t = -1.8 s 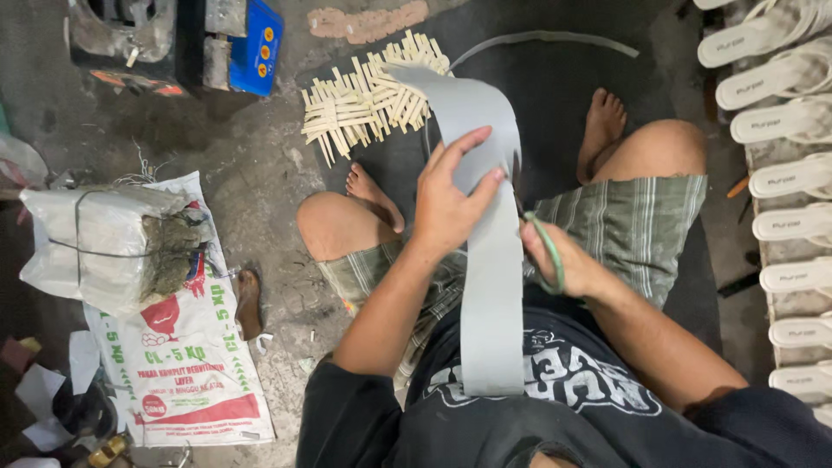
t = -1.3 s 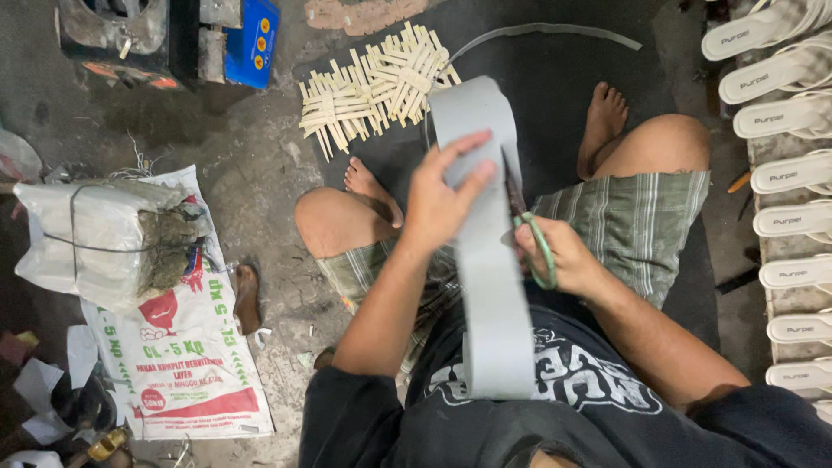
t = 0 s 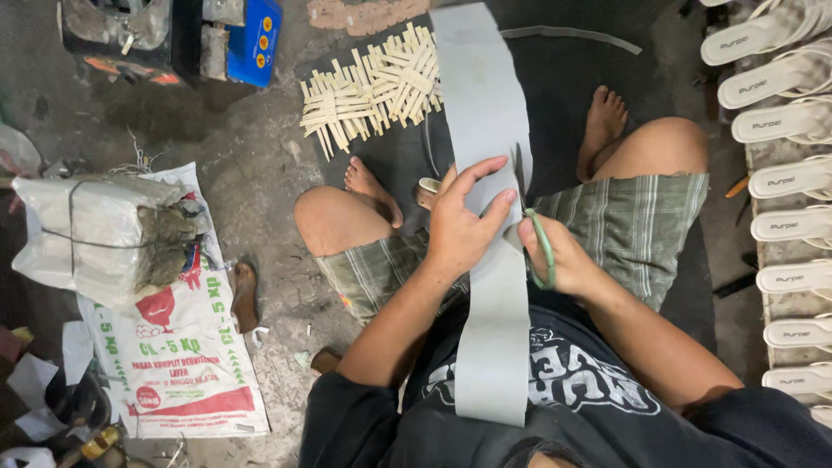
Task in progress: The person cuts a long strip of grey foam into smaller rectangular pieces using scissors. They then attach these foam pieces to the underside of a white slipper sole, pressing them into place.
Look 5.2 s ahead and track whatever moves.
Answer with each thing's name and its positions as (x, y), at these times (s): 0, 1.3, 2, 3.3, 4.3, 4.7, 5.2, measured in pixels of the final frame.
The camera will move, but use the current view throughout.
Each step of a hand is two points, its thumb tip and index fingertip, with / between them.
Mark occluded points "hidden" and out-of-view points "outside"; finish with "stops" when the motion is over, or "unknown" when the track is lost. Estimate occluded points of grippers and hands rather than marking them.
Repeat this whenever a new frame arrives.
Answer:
green-handled scissors: (526, 212) (527, 225) (528, 219) (529, 221) (523, 210) (518, 213) (535, 190)
wide grey foam strip: (494, 214) (479, 182) (492, 194) (493, 213) (483, 214) (477, 216) (496, 213)
left hand: (510, 195)/(500, 162) (488, 174)/(475, 139) (492, 181)/(480, 146) (498, 196)/(493, 159) (501, 197)/(495, 168) (496, 189)/(482, 153) (525, 229)/(518, 179)
right hand: (523, 223)/(526, 247) (524, 234)/(524, 253) (526, 233)/(527, 247) (521, 234)/(522, 246) (519, 227)/(505, 237) (517, 229)/(507, 238) (530, 205)/(519, 220)

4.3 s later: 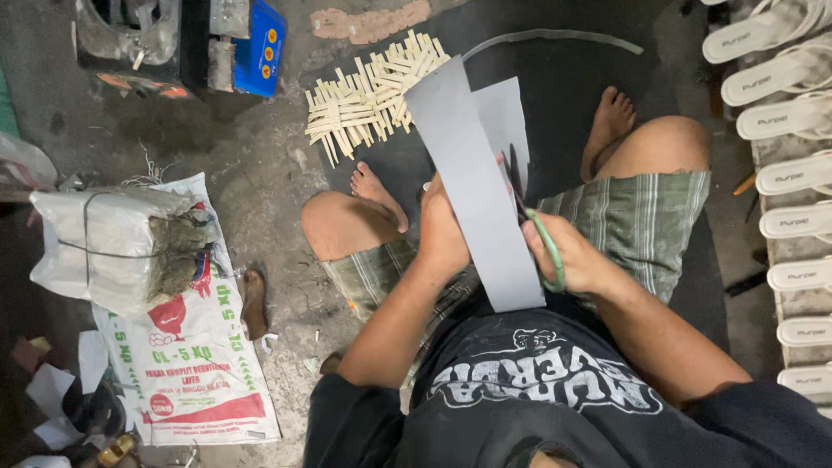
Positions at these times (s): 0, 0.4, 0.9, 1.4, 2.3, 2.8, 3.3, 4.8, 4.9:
green-handled scissors: (525, 211) (521, 213) (537, 190) (533, 196) (661, 143) (634, 142) (629, 201) (561, 124) (553, 139)
wide grey foam strip: (484, 214) (478, 216) (490, 211) (482, 213) (234, 244) (253, 128) hidden hidden (293, 53)
narrow grey foam strip: (546, 32) (546, 32) (546, 32) (546, 32) (546, 32) (546, 32) (688, 45) outside outside
narrow grey foam strip: hidden hidden hidden hidden (586, 166) (600, 146) (648, 122) (482, 1) (490, 8)
left hand: (502, 198)/(495, 168) (496, 190)/(481, 154) (526, 228)/(518, 179) (517, 222)/(511, 191) (126, 325)/(57, 345) (382, 202)/(330, 159) (568, 51)/(562, 57) (481, 90)/(500, 51) (479, 87)/(505, 60)
right hand: (522, 227)/(508, 238) (519, 230)/(511, 239) (532, 205)/(522, 221) (532, 216)/(521, 227) (676, 168)/(610, 164) (650, 186)/(595, 174) (638, 214)/(610, 215) (524, 128)/(535, 125) (502, 138)/(516, 132)

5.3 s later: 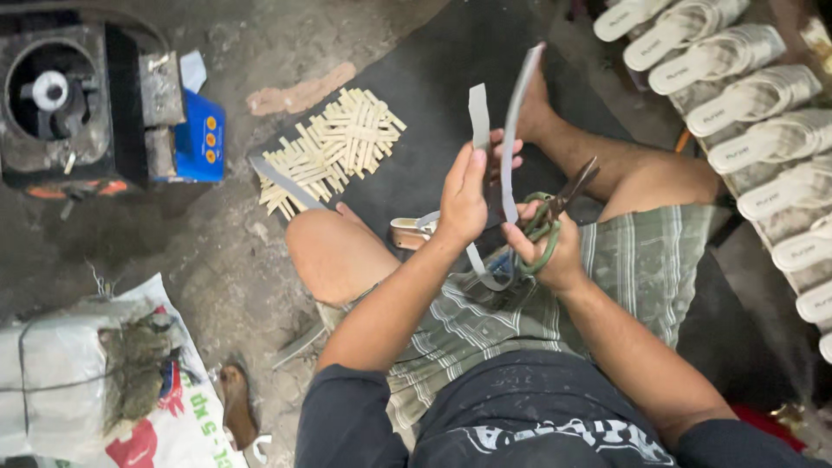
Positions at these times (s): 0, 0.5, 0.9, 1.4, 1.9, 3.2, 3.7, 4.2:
green-handled scissors: (551, 212) (645, 171) (669, 153) (664, 147) (638, 153) (672, 201) hidden hidden
narrow grey foam strip: (512, 130) (559, 166) (540, 159) (535, 163) (534, 174) (560, 205) (378, 257) hidden
narrow grey foam strip: (480, 124) (540, 157) (543, 181) (544, 183) (543, 195) hidden hidden hidden
left hand: (475, 152)/(498, 137) (517, 183)/(525, 183) (523, 189)/(530, 207) (530, 193)/(527, 210) (539, 206)/(527, 213) (526, 269)/(519, 175) (539, 227)/(534, 219) (410, 163)/(405, 156)
right hand: (505, 231)/(525, 217) (565, 194)/(581, 179) (579, 174)/(618, 157) (580, 176)/(607, 162) (572, 175)/(596, 164) (637, 206)/(655, 205) unknown

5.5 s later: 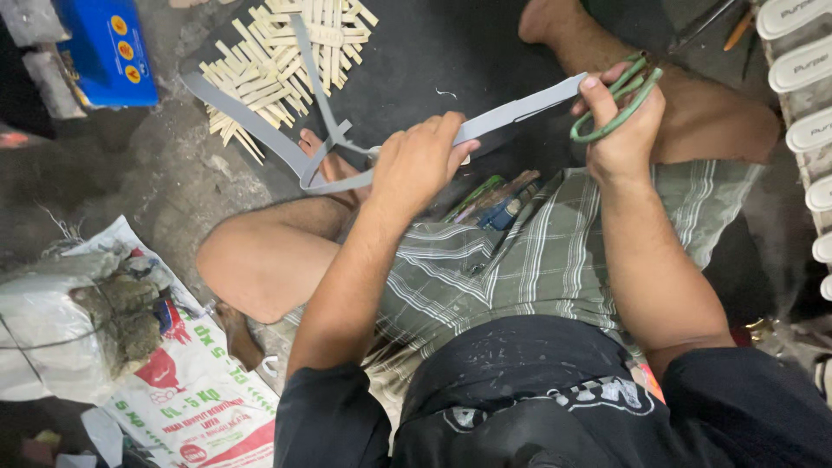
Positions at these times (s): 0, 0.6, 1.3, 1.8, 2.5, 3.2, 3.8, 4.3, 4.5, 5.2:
green-handled scissors: (630, 91) (522, 174) (513, 157) (627, 89) (512, 146) (498, 166) (501, 166) (495, 162) stops
narrow grey foam strip: (514, 113) (473, 79) (461, 109) (508, 114) (496, 106) (447, 99) (479, 85) (452, 119) (455, 123) (475, 99)
narrow grey foam strip: (507, 118) (467, 87) hidden hidden hidden hidden hidden hidden hidden hidden
left hand: (478, 144)/(453, 130) (439, 104)/(436, 113) (456, 113)/(451, 115) (449, 135)/(447, 151) (445, 128)/(446, 133) (427, 109)/(428, 118) (436, 116)/(434, 131) (444, 119)/(440, 128) stops
right hand: (587, 82)/(607, 78) (515, 177)/(502, 178) (503, 161)/(504, 184) (590, 77)/(591, 87) (502, 166)/(501, 157) (495, 177)/(493, 195) (496, 180)/(493, 180) (488, 174)/(491, 196) (487, 177)/(487, 197) (490, 180)/(490, 188)

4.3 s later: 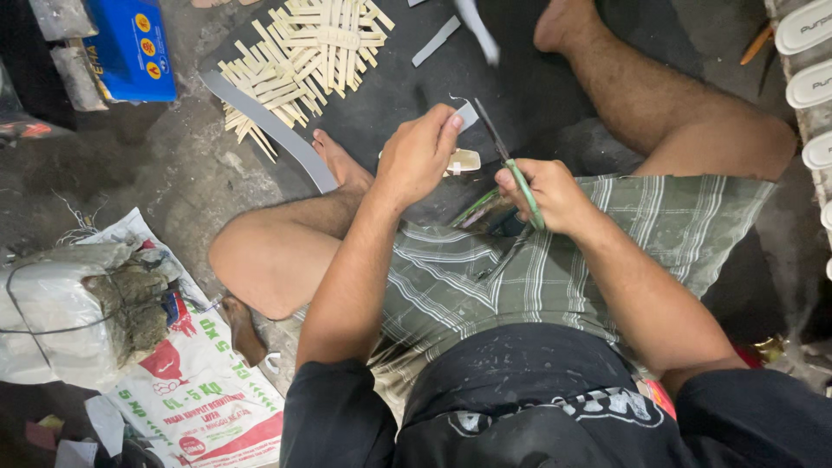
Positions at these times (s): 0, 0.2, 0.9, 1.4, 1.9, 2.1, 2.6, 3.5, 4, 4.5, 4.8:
green-handled scissors: (507, 161) (505, 164) (504, 159) (501, 160) (501, 161) (503, 161) (532, 142) (501, 160) (506, 161) (513, 156) (538, 132)
narrow grey foam strip: (465, 117) (468, 121) (489, 97) (496, 103) (498, 104) (467, 122) (482, 98) (491, 95) (457, 122) (462, 130) (500, 87)
left hand: (457, 117)/(453, 126) (460, 121)/(456, 133) (455, 120)/(454, 132) (464, 124)/(463, 133) (465, 123)/(464, 132) (462, 121)/(462, 130) (451, 123)/(454, 132) (458, 120)/(458, 129) (454, 117)/(454, 124) (452, 103)/(461, 95) (488, 138)/(488, 136)
right hand: (500, 173)/(503, 195) (499, 176)/(499, 196) (502, 179)/(502, 187) (494, 181)/(501, 186) (496, 181)/(501, 193) (495, 177)/(503, 197) (519, 153)/(515, 167) (490, 179)/(502, 185) (498, 175)/(503, 191) (482, 183)/(489, 178) (503, 154)/(509, 151)

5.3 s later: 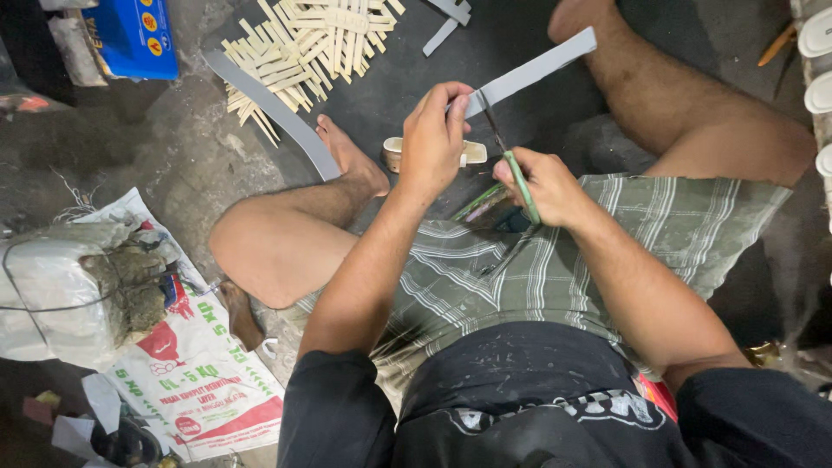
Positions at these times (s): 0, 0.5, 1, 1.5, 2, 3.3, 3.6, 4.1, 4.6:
green-handled scissors: (504, 151) (507, 146) (703, 149) (650, 454) (667, 466) (664, 259) (683, 273) (820, 326) outside
wide grey foam strip: (278, 110) (278, 110) (278, 110) hidden hidden (304, 186) (520, 124) (634, 183) (719, 152)
narrow grey foam strip: (514, 81) (461, 104) (644, 162) (660, 429) hidden hidden hidden hidden hidden
left hand: (465, 94)/(467, 88) (450, 96)/(451, 93) (539, 127)/(540, 114) (524, 147)/(518, 121) (519, 145)/(514, 113) (277, 238)/(250, 238) (472, 241)/(432, 238) (491, 165)/(533, 117) (622, 302)/(654, 264)
right hand: (496, 167)/(505, 183) (498, 158)/(496, 180) (666, 179)/(670, 173) (665, 441)/(662, 438) (678, 451)/(669, 450) (636, 249)/(644, 235) (579, 299)/(635, 241) (703, 319)/(704, 297) (784, 266)/(810, 246)

